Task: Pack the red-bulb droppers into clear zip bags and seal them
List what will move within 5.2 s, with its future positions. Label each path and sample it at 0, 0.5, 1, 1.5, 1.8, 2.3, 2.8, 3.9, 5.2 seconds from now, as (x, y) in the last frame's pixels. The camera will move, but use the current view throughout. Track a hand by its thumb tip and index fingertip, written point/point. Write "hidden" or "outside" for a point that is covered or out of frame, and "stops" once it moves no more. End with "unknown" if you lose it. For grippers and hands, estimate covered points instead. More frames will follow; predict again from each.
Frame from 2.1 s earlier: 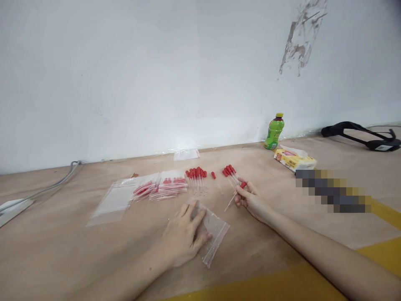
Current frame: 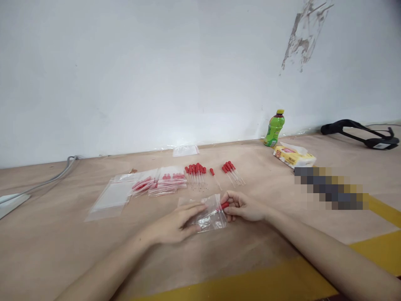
red-bulb dropper: (217, 210) (210, 216) (210, 216) (210, 216) (210, 216) (210, 216) hidden hidden hidden
red-bulb dropper: (214, 176) (214, 176) (214, 176) (232, 177) (231, 192) (225, 200) (210, 213) hidden hidden
red-bulb dropper: hidden hidden hidden hidden hidden hidden hidden (236, 170) (215, 210)
left hand: (202, 228)/(210, 206) (200, 227)/(204, 204) (198, 221)/(198, 222) (199, 227)/(200, 221) (198, 228)/(201, 220) (199, 226)/(204, 203) (199, 226)/(205, 204) (199, 228)/(207, 209) (200, 230)/(207, 205)
right hand: (224, 210)/(225, 205) (221, 212)/(216, 211) (214, 179)/(215, 173) (231, 173)/(233, 160) (231, 189)/(237, 180) (233, 198)/(234, 194) (225, 205)/(219, 206) (234, 171)/(235, 162) (224, 210)/(218, 210)

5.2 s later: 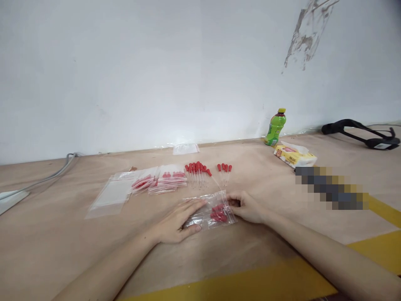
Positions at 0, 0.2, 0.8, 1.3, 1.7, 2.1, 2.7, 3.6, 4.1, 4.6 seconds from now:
red-bulb dropper: (229, 172) (229, 172) (228, 184) (228, 194) (215, 207) hidden hidden hidden hidden hidden
red-bulb dropper: (226, 172) (226, 172) (226, 172) (226, 172) (226, 172) (226, 172) (233, 173) (218, 200) (210, 204) hidden
left hand: (200, 229)/(207, 204) (200, 229)/(207, 204) (198, 230)/(198, 217) (199, 229)/(204, 200) (200, 229)/(205, 200) (199, 229)/(206, 203) (199, 230)/(207, 204) unknown
right hand: (224, 209)/(218, 209) (228, 202)/(224, 201) unknown

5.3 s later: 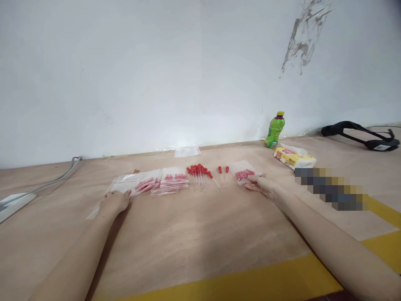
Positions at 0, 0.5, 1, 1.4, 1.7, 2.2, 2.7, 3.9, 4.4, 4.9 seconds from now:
clear zip bag: hidden hidden (202, 210) (205, 212) (204, 212) (203, 210) (208, 214) (208, 210) (211, 209) (213, 210)
red-bulb dropper: (227, 175) (227, 175) (226, 175) (233, 186) (232, 187) (222, 203) (215, 212) (211, 215) (215, 219) (215, 219)
right hand: (248, 172)/(249, 174) (231, 171)/(233, 170) (226, 171)/(227, 162) (236, 177)/(240, 172) (234, 181)/(238, 176) (228, 204)/(229, 199) (224, 212)/(223, 211) (221, 212)/(223, 215) (227, 183)/(230, 186) (219, 167)/(220, 160)

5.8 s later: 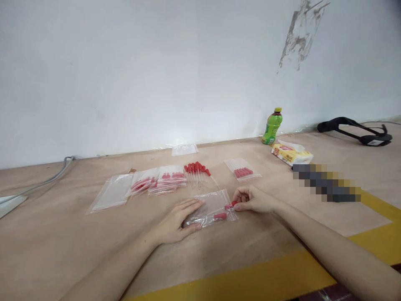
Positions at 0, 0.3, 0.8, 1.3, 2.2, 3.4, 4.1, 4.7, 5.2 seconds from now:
red-bulb dropper: (228, 207) (216, 206) hidden hidden hidden hidden hidden hidden hidden
red-bulb dropper: (210, 176) (210, 176) (210, 176) (215, 183) (225, 197) (211, 204) hidden hidden hidden
red-bulb dropper: hidden hidden hidden hidden (204, 173) (205, 173) (218, 161) (232, 186) (225, 196)
right hand: (235, 209)/(237, 204) (225, 206)/(229, 204) (226, 199)/(227, 202) unknown

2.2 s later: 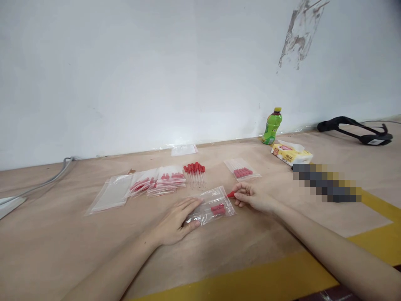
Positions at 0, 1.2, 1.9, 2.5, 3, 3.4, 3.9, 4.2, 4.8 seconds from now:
red-bulb dropper: (225, 197) (210, 205) hidden hidden hidden hidden hidden hidden hidden
red-bulb dropper: (203, 174) (204, 173) (218, 162) (231, 186) (225, 197) (213, 200) hidden hidden hidden
right hand: (232, 195)/(235, 193) (205, 171)/(207, 171) (221, 149)/(222, 153) (235, 173)/(238, 176) (231, 195)/(231, 192) (221, 199)/(221, 195) (218, 197)/(220, 198) (222, 185)/(222, 186) (204, 173)/(205, 166)

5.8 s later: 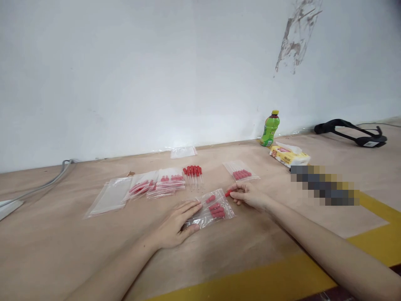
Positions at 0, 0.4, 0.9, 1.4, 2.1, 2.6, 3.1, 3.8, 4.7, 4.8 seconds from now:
clear zip bag: (209, 209) (209, 209) (209, 209) (231, 173) (235, 173) stops
clear zip bag: hidden hidden (110, 195) (110, 195) (113, 191) (196, 201) (203, 219) (205, 226) (207, 220) (209, 218)
red-bulb dropper: (224, 196) (214, 203) hidden hidden hidden hidden hidden hidden hidden hidden
red-bulb dropper: hidden hidden hidden hidden (201, 176) (201, 174) (202, 172) (226, 187) (215, 210) (213, 211)
right hand: (228, 194)/(229, 192) (220, 200)/(223, 197) (218, 189)/(220, 192) (241, 164)/(243, 168) (251, 167)/(252, 166) (201, 169)/(199, 166) (202, 162)/(201, 162) (232, 176)/(233, 175) (226, 210)/(226, 204) (226, 211)/(226, 206)

